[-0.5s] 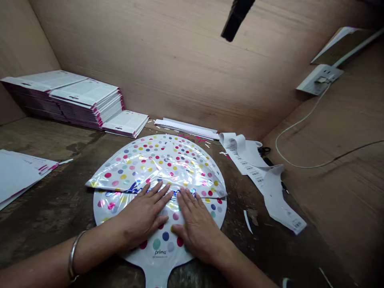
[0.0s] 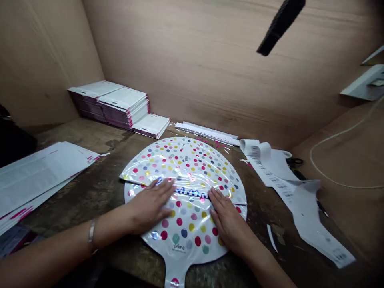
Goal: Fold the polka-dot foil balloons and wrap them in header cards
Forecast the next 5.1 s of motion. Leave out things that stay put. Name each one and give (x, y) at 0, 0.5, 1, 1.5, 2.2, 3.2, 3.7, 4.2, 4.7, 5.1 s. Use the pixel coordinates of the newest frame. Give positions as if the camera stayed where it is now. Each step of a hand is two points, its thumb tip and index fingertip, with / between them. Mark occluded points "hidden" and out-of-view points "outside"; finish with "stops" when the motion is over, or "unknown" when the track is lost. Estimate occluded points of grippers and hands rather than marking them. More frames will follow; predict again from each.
polka-dot foil balloon: (183, 174) (182, 172) (197, 181) (182, 216) (186, 192) (185, 180) (183, 180) (180, 181) (179, 181) (182, 177)
left hand: (167, 209)/(174, 188) (184, 202)/(191, 192) (187, 198)/(193, 197) unknown
right hand: (209, 209)/(206, 192) (215, 212)/(209, 193) (217, 235)/(208, 227) (221, 228)/(212, 205) (220, 195)/(215, 198) (212, 188)/(214, 194) (202, 213)/(205, 192) (190, 192)/(190, 177) (188, 193)/(190, 176) (189, 196)/(192, 178)

